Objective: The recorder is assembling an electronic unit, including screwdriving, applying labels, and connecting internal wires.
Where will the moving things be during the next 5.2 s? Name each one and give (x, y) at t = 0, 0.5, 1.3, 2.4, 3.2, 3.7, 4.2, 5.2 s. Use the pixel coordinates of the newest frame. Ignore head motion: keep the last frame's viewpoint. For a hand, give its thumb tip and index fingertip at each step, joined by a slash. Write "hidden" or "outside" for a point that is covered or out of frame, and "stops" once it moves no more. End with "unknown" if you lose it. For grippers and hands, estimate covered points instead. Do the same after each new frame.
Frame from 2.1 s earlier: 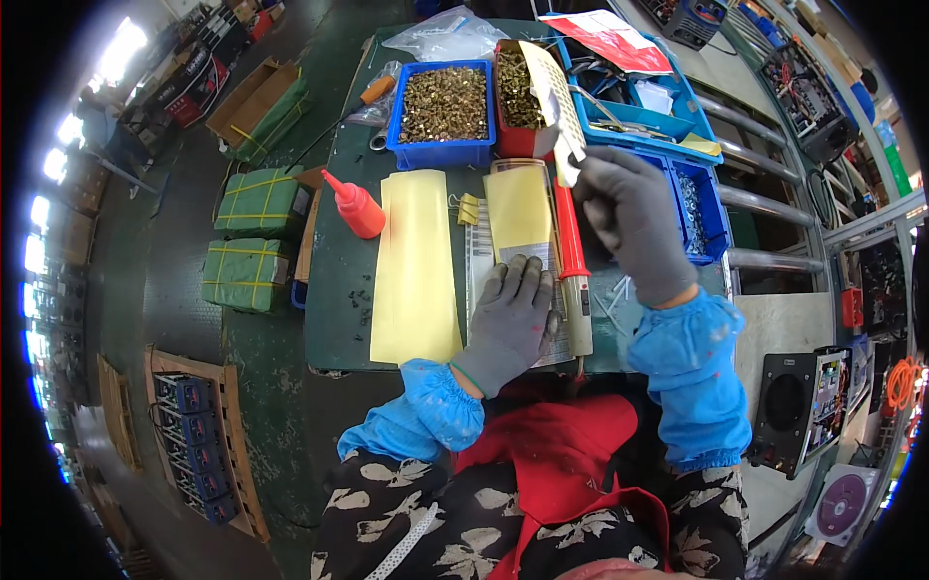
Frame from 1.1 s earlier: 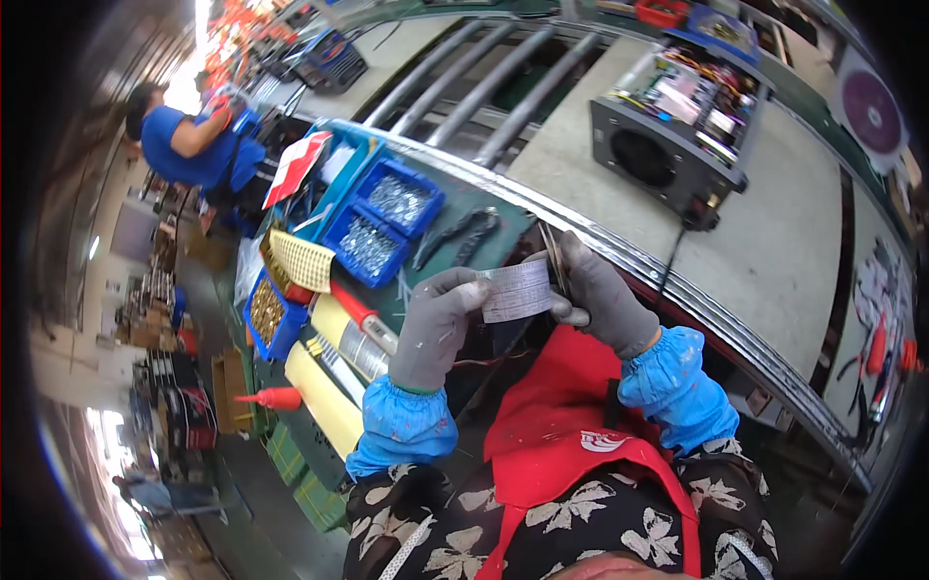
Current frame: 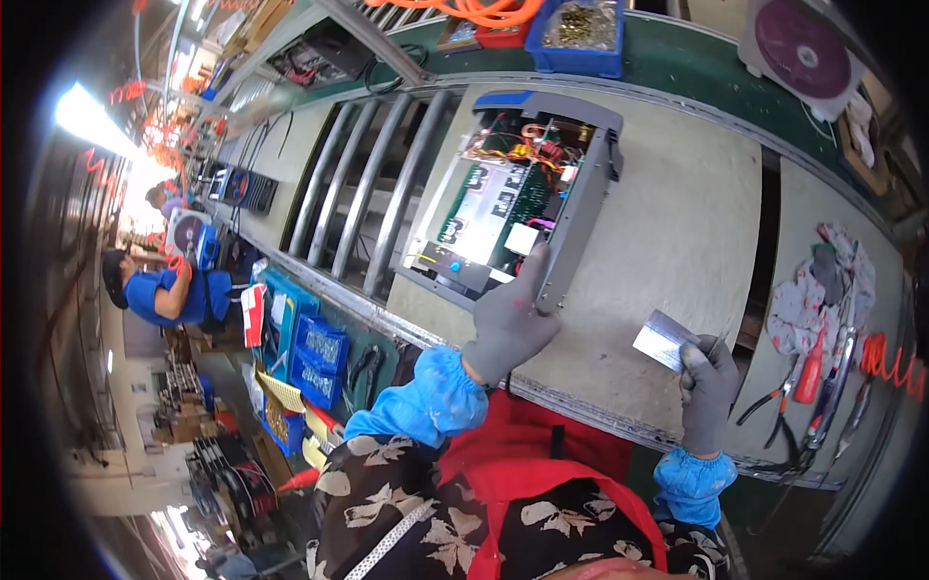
silver rectangular label: (663, 339) (584, 244) (534, 196) (543, 197) (535, 190) (535, 190) hidden hidden
metal tweezers: (716, 348) (649, 203) (563, 158) (555, 158) (632, 248) (579, 403) (620, 400) (638, 419)
open welder unit with blue front: (515, 203) (521, 212) (511, 212) (505, 205) (501, 203) (546, 216) (635, 240) (623, 272)
left hand: (545, 308)/(536, 238) (463, 308)/(462, 247) (484, 189)/(465, 143) (494, 191)/(475, 148) (566, 312)/(578, 229) (491, 287)/(503, 278) (670, 343)/(666, 323) (572, 307)/(587, 301)
right hand: (689, 348)/(686, 347) (616, 227)/(616, 229) (540, 176)/(557, 155) (540, 174)/(556, 146) (615, 253)/(614, 253) (568, 418)/(559, 416) (611, 417)/(607, 419) (624, 419)/(620, 418)

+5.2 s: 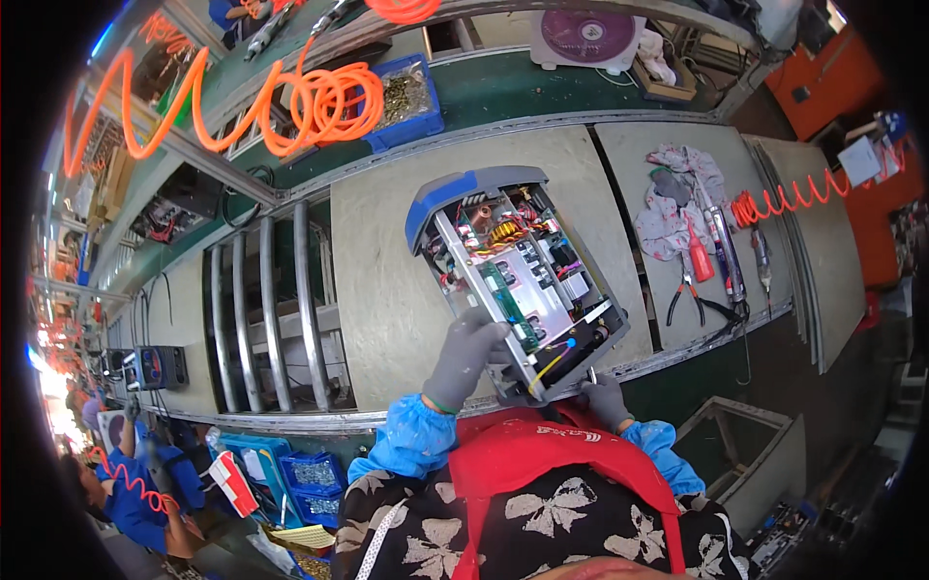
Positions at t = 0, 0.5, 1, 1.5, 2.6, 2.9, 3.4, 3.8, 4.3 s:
metal tweezers: (592, 377) (560, 393) (559, 358) (596, 349) hidden hidden hidden hidden hidden
open welder unit with blue front: (518, 283) (471, 265) (469, 244) (491, 263) (491, 263) (491, 263) (488, 260) (452, 239) (440, 233)
red glue bottle: (698, 255) (698, 255) (698, 255) (698, 255) (698, 255) (678, 274) (637, 280) (602, 248) (557, 224)
left hand: (500, 325)/(506, 316) (418, 281)/(418, 273) (440, 272)/(443, 262) (594, 351)/(574, 335) (361, 500)/(358, 509) (399, 364)/(376, 351) (489, 297)/(491, 274) (419, 243)/(413, 219) (411, 242)/(405, 218)
right hand: (582, 384)/(579, 386) (557, 405)/(556, 398) (553, 364)/(549, 368) (615, 330)/(584, 328) (718, 267)/(717, 260) (687, 288)/(695, 262) (637, 291)/(656, 269) (603, 261)/(622, 241) (561, 233)/(577, 212)

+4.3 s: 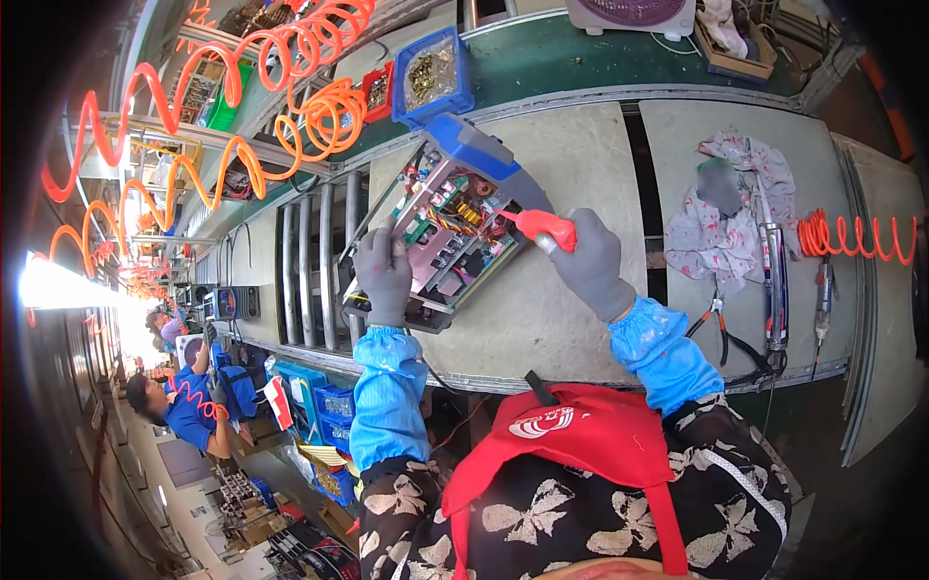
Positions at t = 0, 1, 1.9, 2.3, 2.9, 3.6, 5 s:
red glue bottle: (543, 228) (539, 221) (539, 211) (536, 213) (538, 212) (529, 216) (619, 249)
left hand: (399, 238)/(391, 217) (395, 235)/(388, 215) (396, 238)/(388, 217) (397, 239)/(387, 218) (395, 240)/(386, 218) (395, 238)/(386, 218) (393, 209)/(387, 190)
right hand: (542, 239)/(563, 218) (537, 231)/(559, 210) (540, 216)/(560, 204) (535, 220)/(556, 198) (537, 221)/(557, 198) (527, 226)/(546, 203) (634, 246)/(636, 244)

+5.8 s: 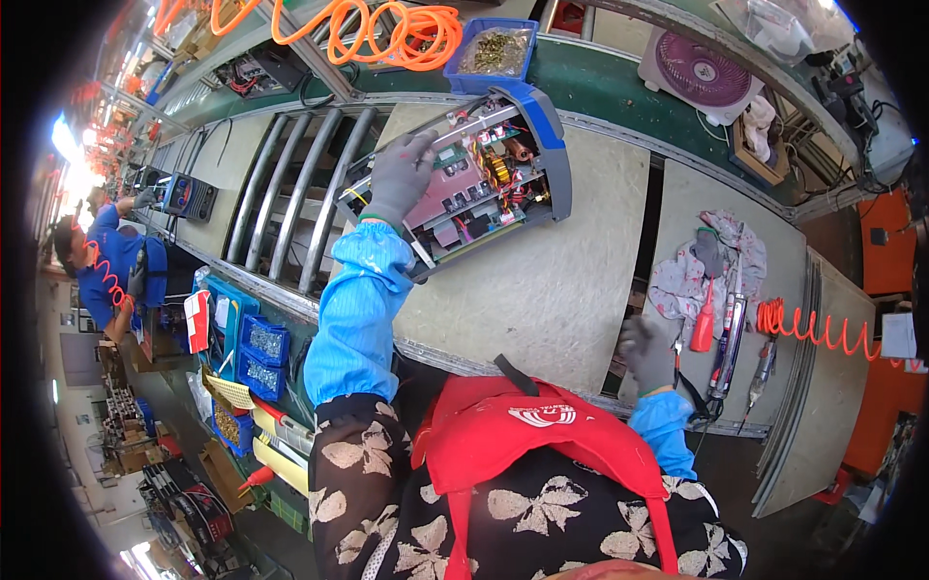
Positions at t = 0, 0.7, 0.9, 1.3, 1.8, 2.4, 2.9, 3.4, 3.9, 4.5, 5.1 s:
open welder unit with blue front: (457, 177) (477, 210) (480, 212) (477, 214) (564, 294) outside outside outside outside outside outside
left hand: (431, 151)/(434, 133) (477, 244)/(481, 221) (413, 174)/(416, 164) (440, 186)/(452, 180) (532, 293)/(538, 284) outside outside outside outside outside (498, 560)/(499, 549)
right hand: (648, 319)/(636, 318) (463, 375)/(458, 375) (410, 369)/(423, 345) (384, 352)/(396, 332) (436, 381)/(450, 378) (550, 525)/(551, 519) outside outside outside outside outside

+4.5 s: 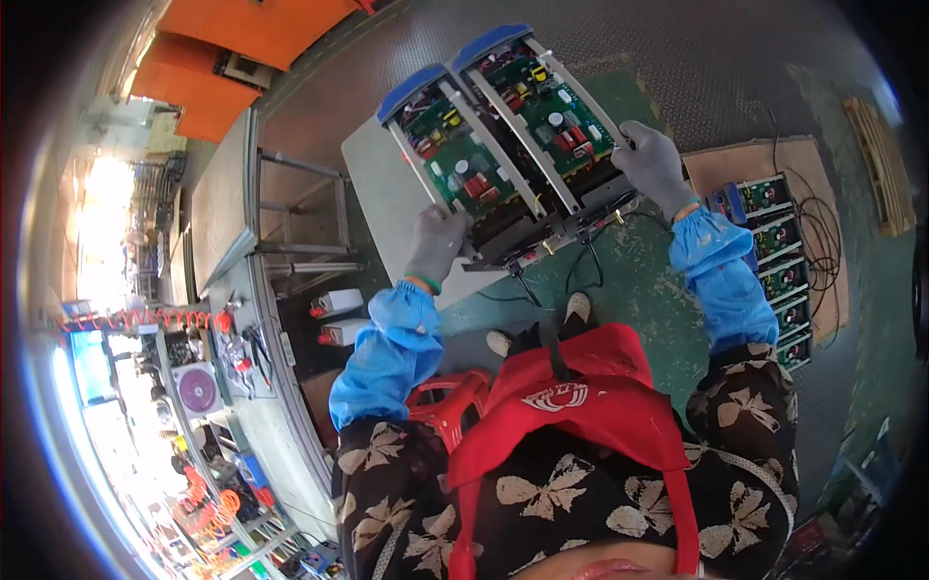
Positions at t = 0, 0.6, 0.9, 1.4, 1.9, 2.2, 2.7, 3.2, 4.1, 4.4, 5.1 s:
open welder unit with blue front: (464, 167) (495, 169) stops
gray square pallet board: (283, 458) (283, 458) (283, 458) (283, 458) (283, 458) (283, 458) (283, 458) (282, 463) (232, 396) (221, 345) (212, 260)
left hand: (467, 216)/(462, 226) (465, 381)/(465, 381) (514, 501)/(521, 500) (501, 461)/(505, 457) (482, 476)/(478, 475) (343, 475)/(348, 480) (313, 472)/(315, 482) (314, 483)/(317, 492) (271, 472)/(276, 461) (232, 415)/(241, 408) (218, 295)/(216, 297)
right hand: (620, 154)/(621, 141) (664, 262)/(664, 273) (561, 274)/(561, 266) (614, 303)/(622, 290) (392, 321)/(397, 312) (293, 386)/(294, 378) (292, 400)/(284, 386) (282, 390)/(294, 380) (254, 339)/(266, 334) (331, 298)/(337, 295) (290, 206)/(301, 210)

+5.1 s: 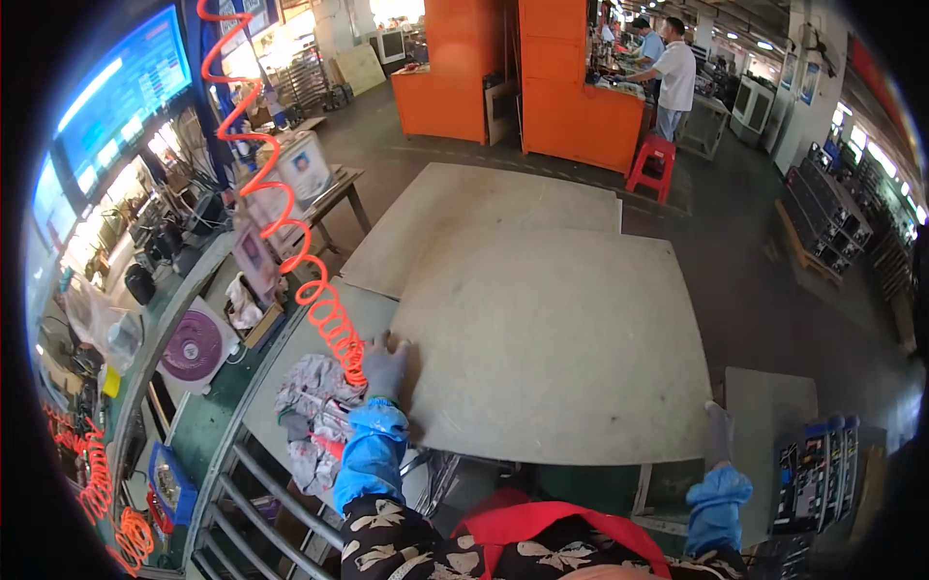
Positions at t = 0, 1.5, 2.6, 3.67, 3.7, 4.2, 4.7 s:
open welder unit with blue front: hidden hidden outside outside (253, 579) (264, 579) outside
gray square pallet board: (552, 345) (461, 327) stops
orange and black cutting pliers: (397, 514) (397, 514) (397, 514) (397, 514) (397, 514) (398, 515) outside
left hand: (409, 343)/(390, 333) outside unknown
right hand: (710, 406)/(697, 412) (605, 437)/(602, 428) outside (291, 559)/(290, 537) (292, 548)/(292, 526) (430, 506)/(425, 499) outside

